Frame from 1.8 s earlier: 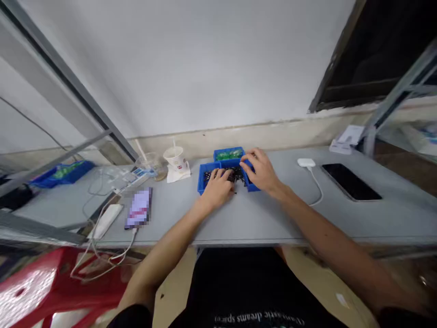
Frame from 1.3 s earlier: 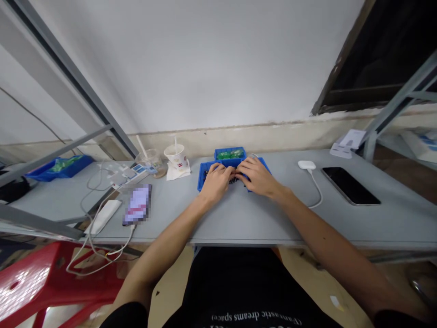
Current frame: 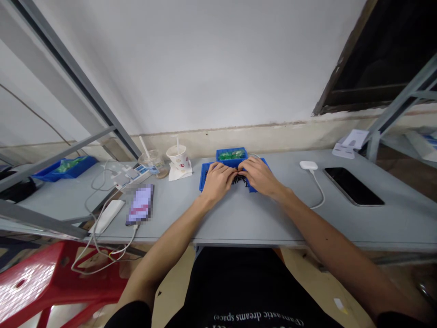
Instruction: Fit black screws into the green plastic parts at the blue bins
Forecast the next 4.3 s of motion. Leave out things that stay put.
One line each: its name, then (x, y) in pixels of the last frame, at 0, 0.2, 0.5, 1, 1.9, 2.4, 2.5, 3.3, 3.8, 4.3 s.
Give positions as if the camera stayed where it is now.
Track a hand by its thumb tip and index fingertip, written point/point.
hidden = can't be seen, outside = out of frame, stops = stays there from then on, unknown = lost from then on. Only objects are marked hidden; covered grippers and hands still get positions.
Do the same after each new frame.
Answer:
left hand: (237, 172)/(238, 173) (237, 175)/(237, 174) (232, 181)/(232, 181) (228, 183)/(230, 184) (236, 173)/(236, 175) (236, 172)/(237, 175) (235, 171)/(236, 175) (236, 172)/(236, 173) (230, 180)/(230, 180) (236, 184)/(235, 184)
right hand: (239, 172)/(238, 174) (242, 166)/(241, 169) (252, 157)/(250, 156) (244, 163)/(244, 165) (239, 174)/(236, 177) (240, 169)/(240, 174) (238, 172)/(238, 173) (239, 171)/(238, 174) (255, 154)/(252, 155) (247, 160)/(245, 162)

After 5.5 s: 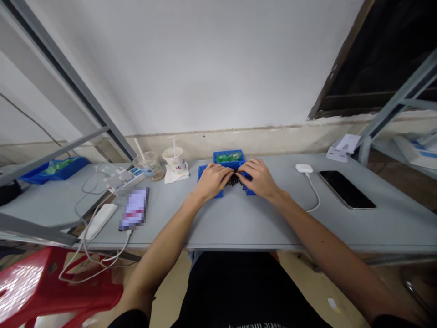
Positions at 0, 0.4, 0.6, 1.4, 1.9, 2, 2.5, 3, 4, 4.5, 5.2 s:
left hand: (232, 173)/(234, 174) (233, 174)/(233, 175) (233, 175)/(234, 176) (234, 175)/(235, 176) (230, 182)/(232, 184) (229, 183)/(231, 185) (229, 183)/(233, 184) (236, 176)/(241, 171) (236, 172)/(237, 173) stops
right hand: (237, 173)/(237, 175) (237, 173)/(236, 174) (236, 173)/(237, 176) (236, 174)/(235, 176) (257, 158)/(251, 159) (257, 158)/(251, 161) (248, 163)/(243, 167) (239, 174)/(236, 175) (239, 172)/(235, 174) stops

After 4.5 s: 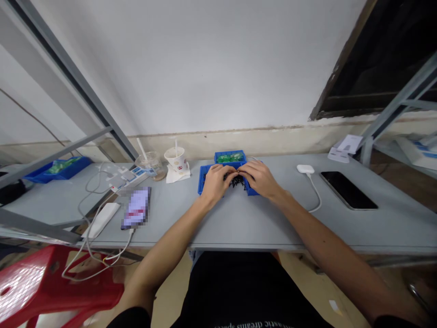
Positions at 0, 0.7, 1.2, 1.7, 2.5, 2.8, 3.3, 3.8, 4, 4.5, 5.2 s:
left hand: (237, 172)/(236, 174) (236, 170)/(236, 172) (213, 168)/(208, 174) (220, 161)/(217, 170) (226, 166)/(226, 167) (229, 167)/(228, 168) (230, 169)/(231, 170) (231, 170)/(233, 169) (232, 170)/(233, 170) (228, 167)/(228, 168) (214, 160)/(212, 166)
right hand: (240, 172)/(236, 174) (239, 171)/(237, 174) (235, 178)/(236, 183) (232, 179)/(231, 184) (231, 167)/(228, 168) (233, 166)/(231, 171) (234, 167)/(230, 171) (236, 167)/(235, 171) (236, 167)/(236, 171) (229, 167)/(232, 169) (229, 185)/(231, 185)

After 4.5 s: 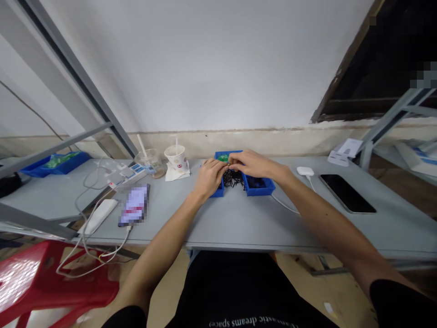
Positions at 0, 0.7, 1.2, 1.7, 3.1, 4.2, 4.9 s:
left hand: (229, 167)/(229, 168) (215, 159)/(213, 165) (225, 166)/(227, 165) (229, 169)/(229, 170) (223, 164)/(224, 166) (219, 165)/(223, 164) (225, 166)/(225, 165)
right hand: (230, 166)/(232, 169) (228, 185)/(230, 185) (233, 180)/(231, 183) (231, 170)/(229, 169) (223, 160)/(230, 171) (233, 179)/(230, 183) (226, 165)/(227, 162)

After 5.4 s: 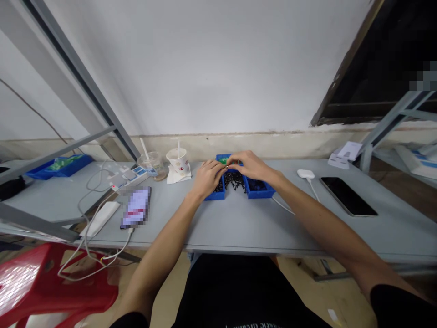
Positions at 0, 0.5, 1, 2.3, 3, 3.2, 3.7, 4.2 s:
left hand: (227, 169)/(227, 169) (226, 168)/(226, 168) (225, 167)/(225, 169) (216, 167)/(213, 172) (228, 173)/(230, 170) (229, 171)/(227, 172) (228, 169)/(228, 170) (227, 168)/(228, 169)
right hand: (229, 166)/(227, 169) (226, 165)/(230, 172) (228, 167)/(227, 170) (233, 184)/(229, 188) (231, 167)/(229, 167) (229, 167)/(230, 165) (228, 168)/(229, 167) (229, 165)/(227, 168)

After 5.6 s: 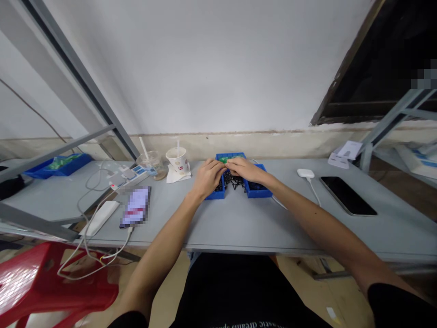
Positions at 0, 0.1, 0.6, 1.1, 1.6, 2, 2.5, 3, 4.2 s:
left hand: (226, 168)/(228, 169) (226, 168)/(228, 169) (217, 168)/(212, 175) (222, 167)/(218, 172) (225, 168)/(227, 163) (227, 168)/(225, 170) stops
right hand: (225, 164)/(234, 170) (223, 163)/(233, 170) (230, 181)/(228, 184) (230, 181)/(229, 185) (227, 166)/(226, 165) (226, 166)/(225, 166) (228, 162)/(223, 166) (226, 161)/(223, 165) (225, 163)/(225, 169)

